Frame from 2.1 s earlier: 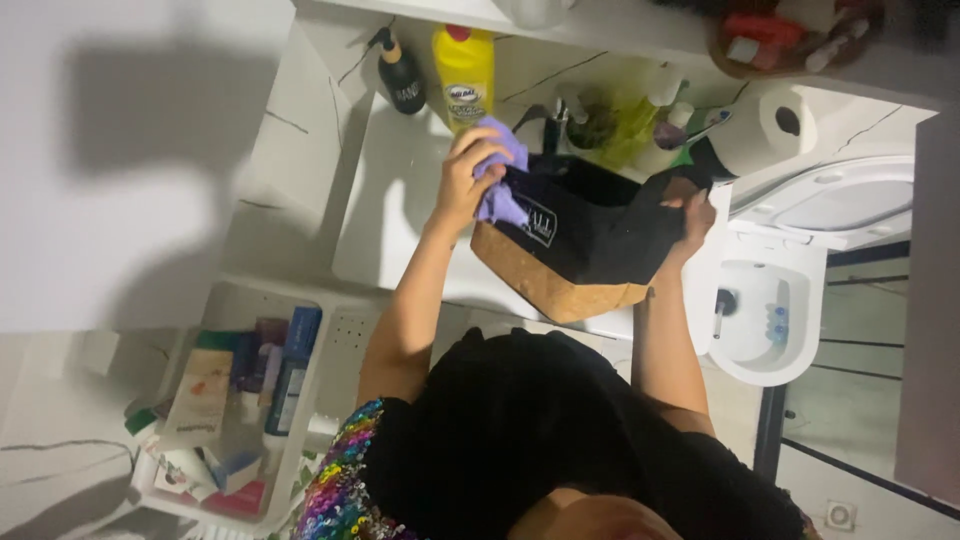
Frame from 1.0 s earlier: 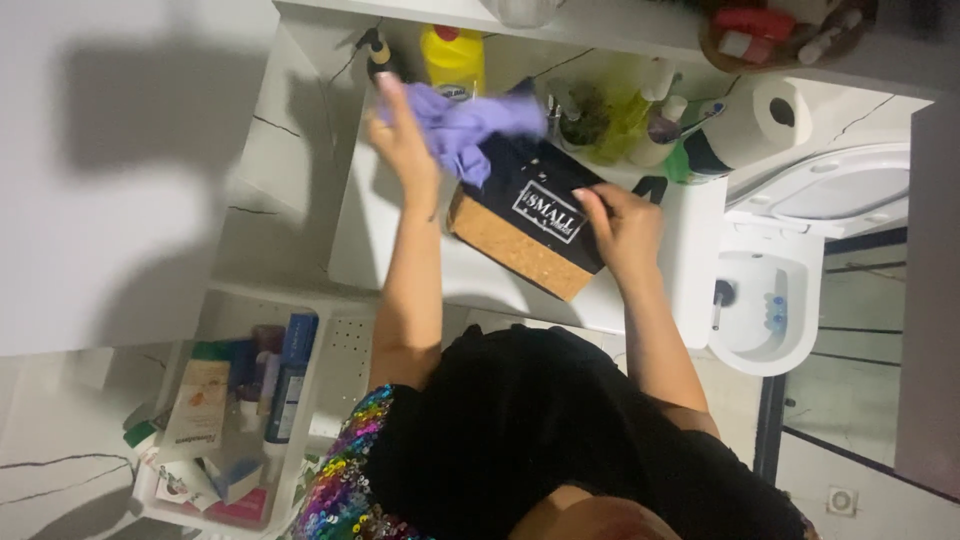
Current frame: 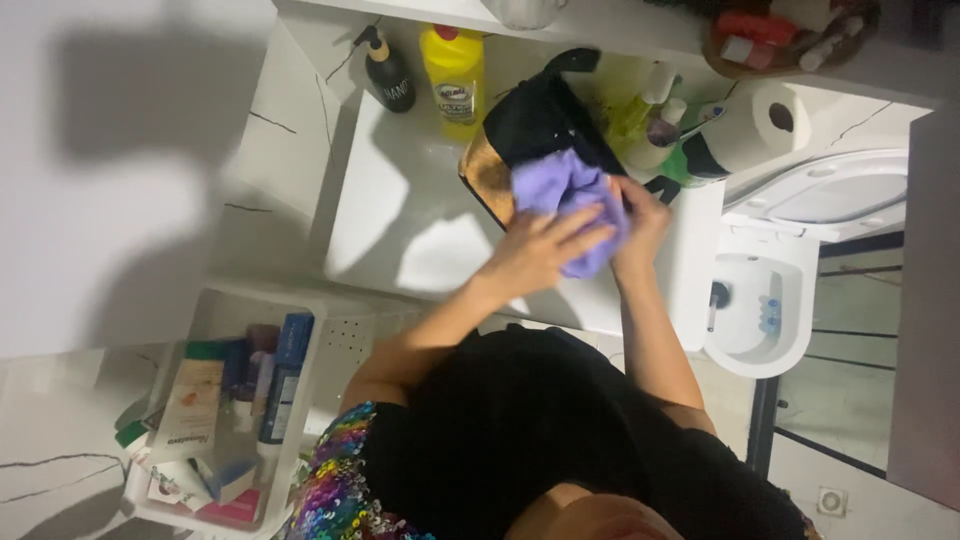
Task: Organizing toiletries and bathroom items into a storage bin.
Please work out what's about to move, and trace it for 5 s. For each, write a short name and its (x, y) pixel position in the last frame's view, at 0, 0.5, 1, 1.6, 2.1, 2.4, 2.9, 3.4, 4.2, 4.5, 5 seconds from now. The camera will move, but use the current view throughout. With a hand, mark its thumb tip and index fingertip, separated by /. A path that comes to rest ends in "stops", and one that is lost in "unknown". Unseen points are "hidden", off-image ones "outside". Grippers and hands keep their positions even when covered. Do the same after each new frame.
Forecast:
black fabric storage bin with cork base: (537, 147) (557, 202) (562, 219) (548, 192) (573, 198) (589, 184) (578, 178) (576, 183) (576, 213) (579, 220) (579, 222)
purple cleaning cloth: (570, 202) (479, 145) (503, 174) (486, 185) (448, 160) (498, 162) (488, 199) (491, 200) (499, 222) stops
left hand: (567, 249)/(592, 219) (479, 148)/(475, 110) (522, 184)/(510, 119) (479, 141)/(486, 141) (400, 111)/(419, 111) (504, 159)/(497, 115) (493, 173)/(489, 146) (484, 180)/(491, 152) (503, 204)/(516, 175) (503, 206)/(517, 179) (508, 209)/(522, 181)
right hand: (608, 184)/(609, 180) (589, 211)/(598, 209) (561, 249)/(578, 245) (512, 251)/(521, 224) (535, 265)/(534, 257) (543, 269)/(537, 260) (552, 279)/(541, 271) (560, 287)/(540, 280) (547, 204)/(545, 193) (536, 245)/(529, 221) (530, 240)/(532, 223)

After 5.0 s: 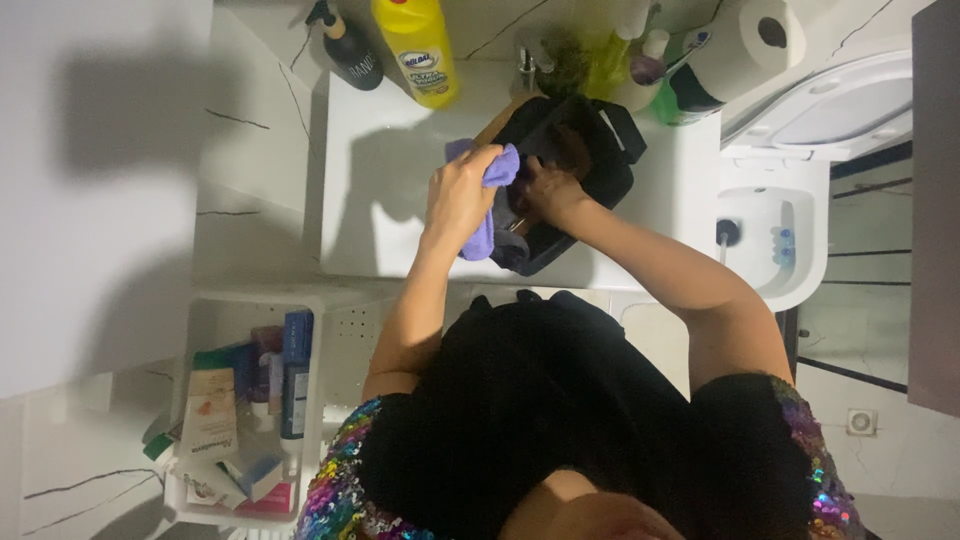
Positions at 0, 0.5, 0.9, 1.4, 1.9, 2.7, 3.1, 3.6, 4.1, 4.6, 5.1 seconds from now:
black fabric storage bin with cork base: (567, 177) (566, 176) (564, 178) (553, 183) (546, 165) (527, 147) (504, 151) (508, 160) (516, 150) (507, 159) (514, 162)
purple cleaning cloth: (485, 192) (484, 192) (482, 195) (477, 201) (456, 181) (397, 122) (531, 171) (504, 156) (509, 140) (506, 158) (504, 176)
left hand: (491, 178)/(499, 145) (491, 178)/(497, 144) (485, 172)/(489, 140) (481, 183)/(483, 146) (457, 168)/(458, 135) (386, 141)/(370, 96) (519, 176)/(519, 131) (482, 130)/(485, 124) (504, 121)/(494, 111) (547, 167)/(543, 143) (491, 168)/(500, 152)
right hand: (525, 202)/(525, 185) (533, 199)/(538, 189) (582, 58)/(590, 45) outside (623, 89)/(640, 57) (581, 140)/(592, 123) (563, 162)/(572, 141) (562, 175)/(574, 148) (560, 176)/(573, 135) (540, 196)/(545, 153) (562, 187)/(573, 141)

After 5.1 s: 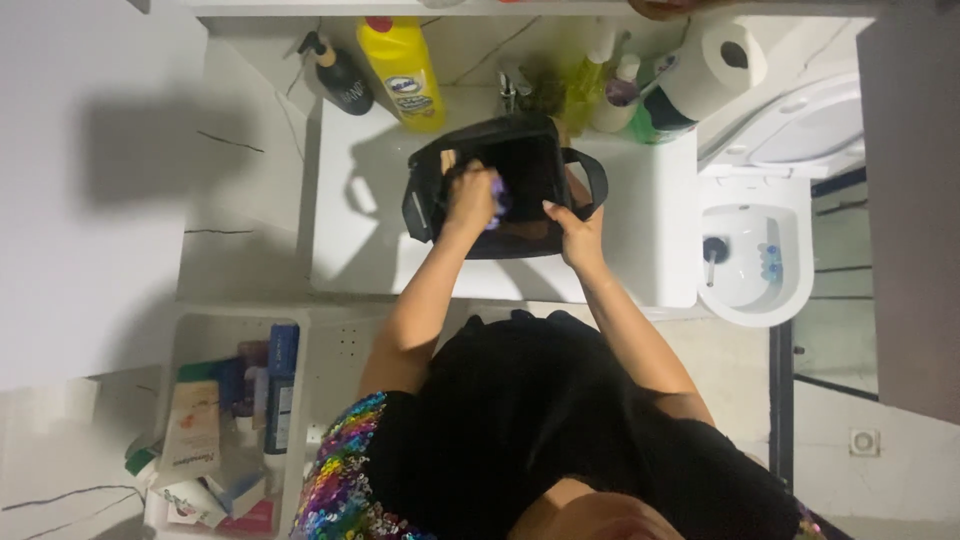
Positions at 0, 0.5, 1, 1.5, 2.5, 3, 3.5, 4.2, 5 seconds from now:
black fabric storage bin with cork base: (502, 186) (495, 181) (502, 185) (493, 193) (539, 236) (486, 255) (475, 312) (341, 429) (579, 455)
purple cleaning cloth: (497, 199) (496, 198) (495, 196) (495, 212) (497, 252) (465, 283) (455, 341) (350, 460) (615, 458)
cream patterned towel: hidden hidden hidden hidden outside outside outside (335, 254) (405, 343)
white door with metal handle: hidden hidden hidden hidden hidden hidden hidden (330, 353) (444, 433)
left hand: (483, 192)/(492, 177) (544, 203)/(545, 177) (483, 184)/(486, 171) (522, 212)/(534, 190) (546, 297)/(550, 298) (520, 301)/(525, 302) (507, 342)/(514, 345) (379, 404)/(386, 405) (575, 406)/(576, 401)
right hand: (549, 209)/(559, 166) (537, 213)/(539, 171) (551, 208)/(561, 163) (538, 219)/(540, 176) (594, 262)/(636, 212) (541, 218)/(558, 177) (516, 218)/(520, 208) (348, 331)/(354, 323) (497, 423)/(485, 414)

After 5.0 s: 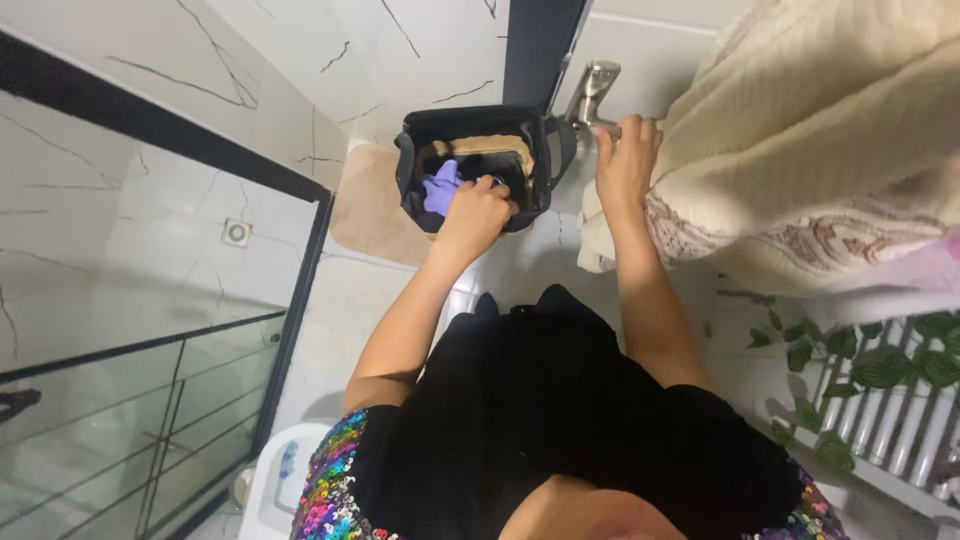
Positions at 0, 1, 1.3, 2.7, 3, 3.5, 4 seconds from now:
black fabric storage bin with cork base: (477, 165) (803, 509) (576, 486) outside outside outside outside
purple cleaning cloth: (444, 187) (799, 462) (528, 499) outside outside outside outside
white door with metal handle: (645, 83) outside outside hidden hidden hidden hidden
left hand: (500, 210)/(505, 212) (699, 480)/(699, 488) (494, 479)/(516, 524) outside outside outside outside
right hand: (593, 125)/(615, 124) (718, 518)/outside (514, 485)/(523, 520) outside outside outside outside

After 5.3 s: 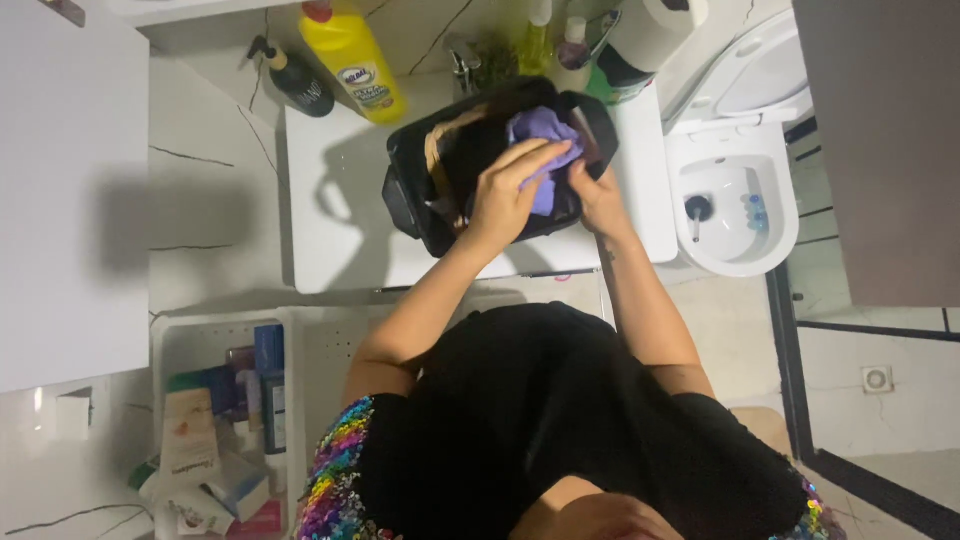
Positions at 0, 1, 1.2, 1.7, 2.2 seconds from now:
black fabric storage bin with cork base: (492, 165) (503, 173) (511, 168) (513, 143) (538, 160)
purple cleaning cloth: (543, 150) (552, 151) (560, 166) (557, 195) (513, 192)
left hand: (541, 170)/(561, 142) (589, 191)/(592, 168) (575, 209)/(582, 198) (579, 219)/(565, 201) (514, 209)/(503, 196)
right hand: (575, 164)/(567, 152) (606, 146)/(597, 140) (611, 140)/(596, 140) (639, 115)/(618, 89) (655, 102)/(647, 78)

